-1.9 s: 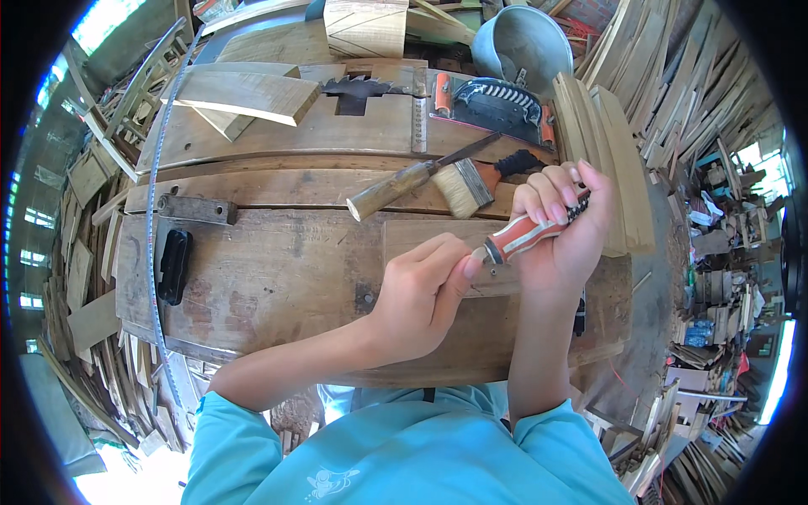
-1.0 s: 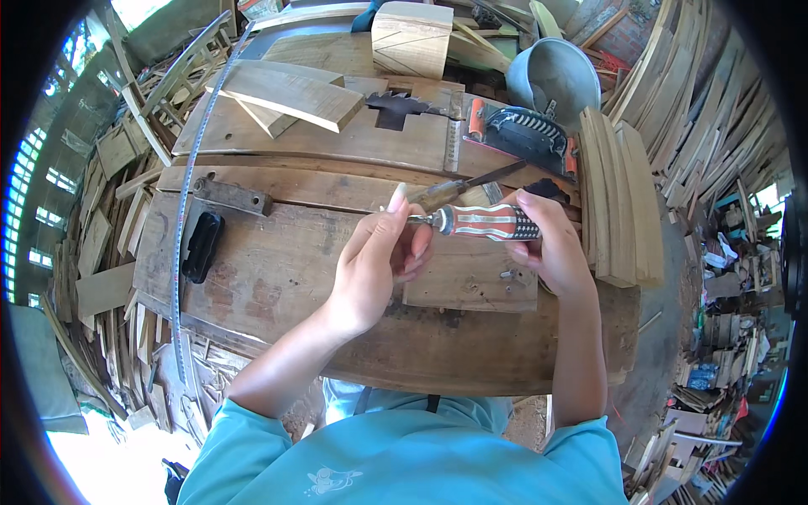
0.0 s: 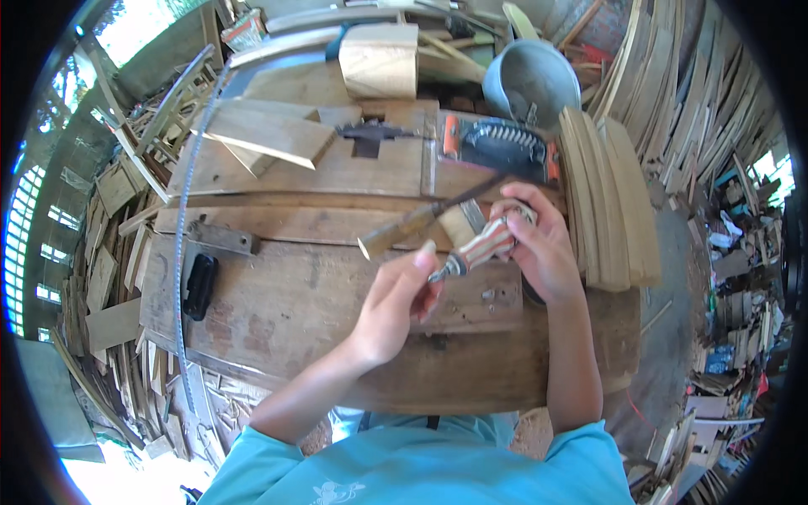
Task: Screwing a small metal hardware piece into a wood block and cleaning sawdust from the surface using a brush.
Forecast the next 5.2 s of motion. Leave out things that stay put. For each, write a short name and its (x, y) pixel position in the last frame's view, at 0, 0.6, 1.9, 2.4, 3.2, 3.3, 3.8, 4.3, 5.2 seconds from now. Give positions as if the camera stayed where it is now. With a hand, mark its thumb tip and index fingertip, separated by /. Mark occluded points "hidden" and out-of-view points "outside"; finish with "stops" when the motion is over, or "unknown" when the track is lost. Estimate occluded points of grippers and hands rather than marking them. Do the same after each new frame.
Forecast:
flag-patterned screwdriver: (486, 244) (483, 214) (298, 237) (288, 248) stops
wood block with metal hardware: (470, 298) (470, 298) (470, 298) (470, 298) (470, 298) (470, 298) (448, 297) (560, 211) (630, 150)
left hand: (420, 247)/(434, 293) (432, 264)/(429, 270) (299, 244)/(283, 229) (256, 256)/(236, 244) (275, 292)/(253, 260) (363, 329)/(348, 275) (411, 330)/(440, 263) (408, 311)/(417, 241) (413, 294)/(418, 270)
right hand: (510, 216)/(505, 190) (519, 225)/(528, 190) (542, 214)/(535, 224) (546, 210)/(539, 220) (528, 211)/(521, 210) (516, 249)/(509, 232) (481, 334)/(476, 270) (566, 271)/(611, 219) (646, 158)/(670, 166)

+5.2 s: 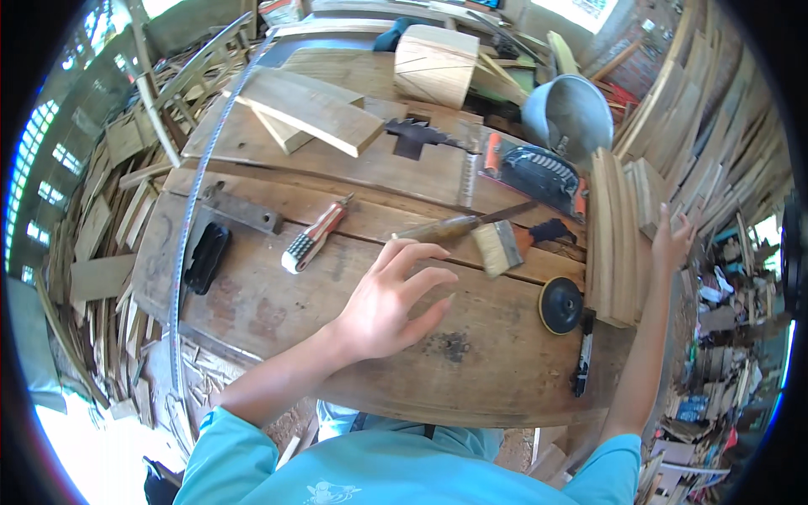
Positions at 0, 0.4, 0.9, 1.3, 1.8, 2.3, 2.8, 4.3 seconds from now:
long wooden plank: (307, 110) (307, 110) (302, 99) (328, 98) (368, 104) (462, 171) (540, 281) (414, 318)
wooden-handled chisel: (460, 226) (460, 226) (460, 226) (460, 226) (460, 226) (460, 226) (454, 227) (430, 206)
left hand: (441, 302)/(452, 279) (443, 299)/(447, 282) (456, 311)/(455, 298) (451, 309)/(452, 300) (228, 165)/(186, 135) (260, 213)/(238, 176) (413, 262)/(426, 221) (386, 213)/(380, 180)
right hand: (662, 207)/(682, 218) (497, 172)/(513, 137) (318, 137)/(345, 95) (345, 128)/(375, 95) (380, 133)/(417, 114) (527, 254)/(530, 219) (558, 379)/(536, 348) (531, 271)/(527, 234)

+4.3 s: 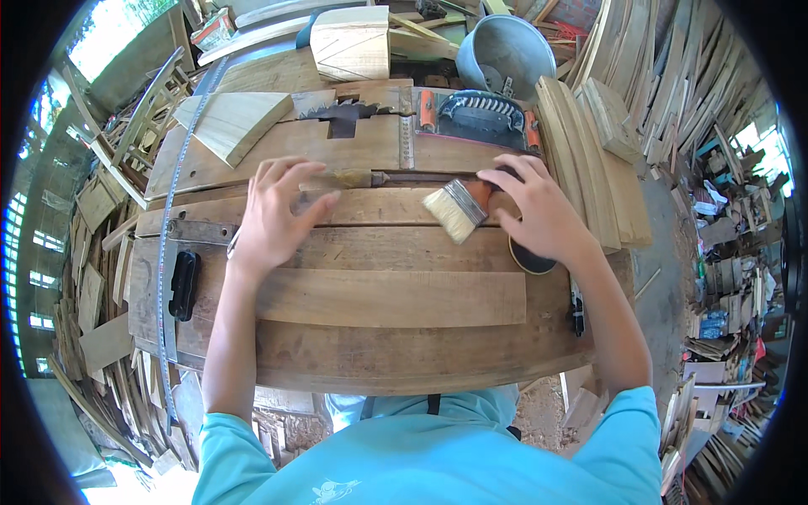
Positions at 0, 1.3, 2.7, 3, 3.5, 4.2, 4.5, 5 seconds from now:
paintbrush with black-wrapped handle: (472, 202) (487, 282) (491, 308) (464, 337) (426, 294) (379, 287) (371, 276) (347, 318)
left hand: (331, 197)/(318, 166) (391, 323)/(395, 259) (396, 323)/(397, 259) (397, 324)/(398, 260) (396, 324)/(398, 259) (410, 336)/(429, 263) (379, 282)/(388, 259) (337, 328)/(353, 307)
right hand: (498, 218)/(484, 180) (541, 324)/(522, 298) (542, 306)/(532, 281) (526, 351)/(512, 332) (485, 300)/(476, 275) (438, 304)/(422, 274) (421, 319)/(393, 240) (425, 261)/(420, 234)

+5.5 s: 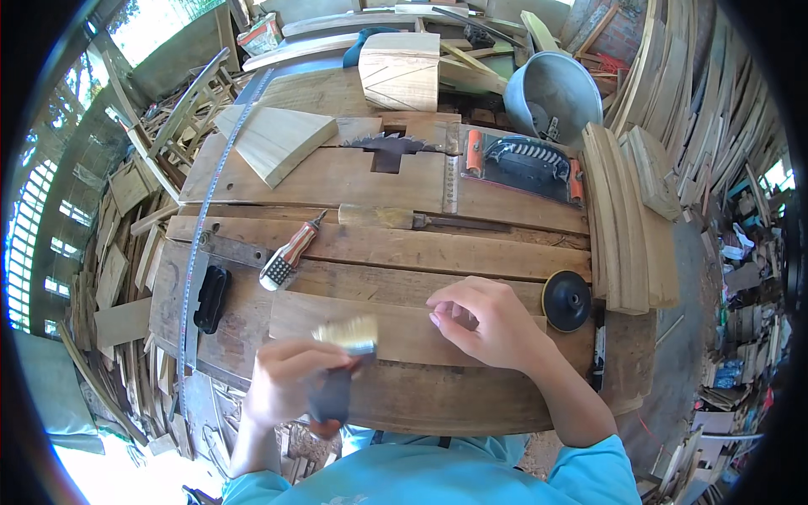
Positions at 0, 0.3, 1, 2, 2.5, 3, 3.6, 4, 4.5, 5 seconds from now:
long wooden plank: (408, 332) (408, 332) (408, 332) (408, 332) (408, 332) (408, 332) (408, 332) (393, 329) (401, 330) (408, 308)
paintbrush with black-wrapped handle: (338, 370) (274, 326) (289, 347) (278, 320) (314, 325) (323, 331) (334, 327) (360, 354) (260, 334) (250, 312)
left hand: (329, 376)/(338, 357) (287, 327)/(278, 317) (302, 358)/(290, 342) (287, 323)/(272, 313) (310, 329)/(300, 312) (315, 328)/(307, 315) (329, 329)/(323, 312) (377, 362)/(367, 352) (270, 335)/(262, 331) (260, 306)/(249, 302)
right hand: (437, 318)/(434, 306) (433, 319)/(431, 309) (433, 338)/(432, 316) (424, 367)/(407, 324) (423, 366)/(407, 324) (420, 368)/(405, 325) (420, 366)/(411, 322) (420, 367)/(407, 320) (426, 341)/(426, 321) (444, 277)/(458, 277)

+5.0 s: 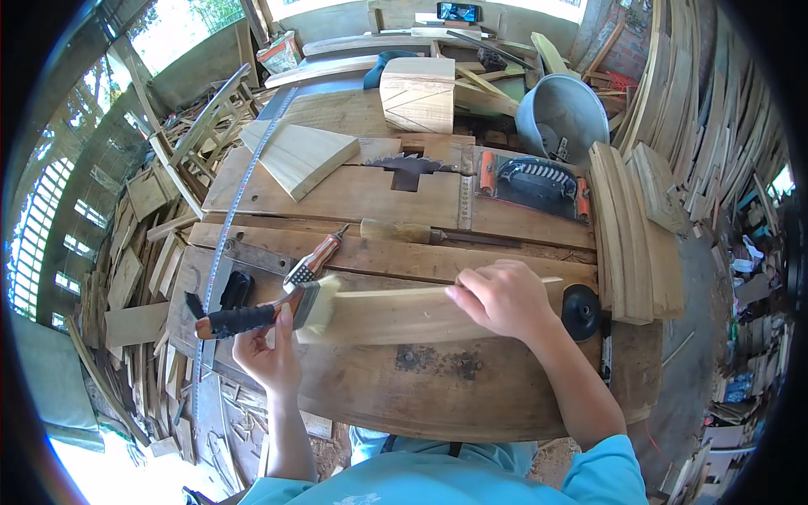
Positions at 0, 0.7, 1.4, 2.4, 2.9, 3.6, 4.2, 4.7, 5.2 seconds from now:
paintbrush with black-wrapped handle: (271, 316) (330, 353) (363, 340) (387, 343) (380, 350) (450, 345) (532, 335) (549, 305) (542, 311)
left hand: (281, 310)/(271, 306) (344, 356)/(335, 350) (376, 350)/(365, 340) (400, 350)/(389, 337) (385, 342)/(379, 331) (442, 364)/(436, 340) (450, 364)/(438, 307) (446, 357)/(439, 306) (446, 356)/(440, 308)
right hand: (457, 288)/(471, 288) (438, 357)/(453, 305) (439, 355)/(444, 302) (440, 354)/(442, 301) (439, 355)/(439, 303) (439, 363)/(432, 321) (524, 348)/(529, 325) (534, 328)/(541, 308) (530, 335)/(532, 318)

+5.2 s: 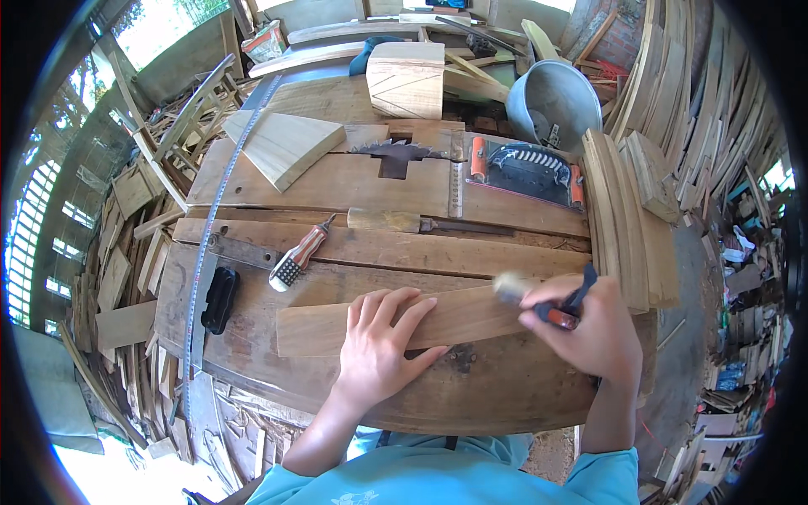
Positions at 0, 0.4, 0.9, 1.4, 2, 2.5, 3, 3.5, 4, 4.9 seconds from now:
long wooden plank: (423, 319) (423, 319) (423, 319) (423, 319) (423, 319) (423, 319) (423, 319) (423, 319) (419, 320) (408, 308)
paintbrush with black-wrapped handle: (537, 303) (509, 293) (510, 277) (475, 295) (483, 305) (454, 310) (430, 305) (291, 317) (283, 317) (213, 333)
right hand: (525, 327)/(526, 310) (491, 300)/(503, 298) (495, 277)/(506, 282) (450, 297)/(468, 291) (456, 294)/(474, 290) (436, 304)/(443, 300) (423, 309)/(437, 294) (412, 354)/(412, 291) (424, 352)/(423, 292) (429, 311)/(440, 301)

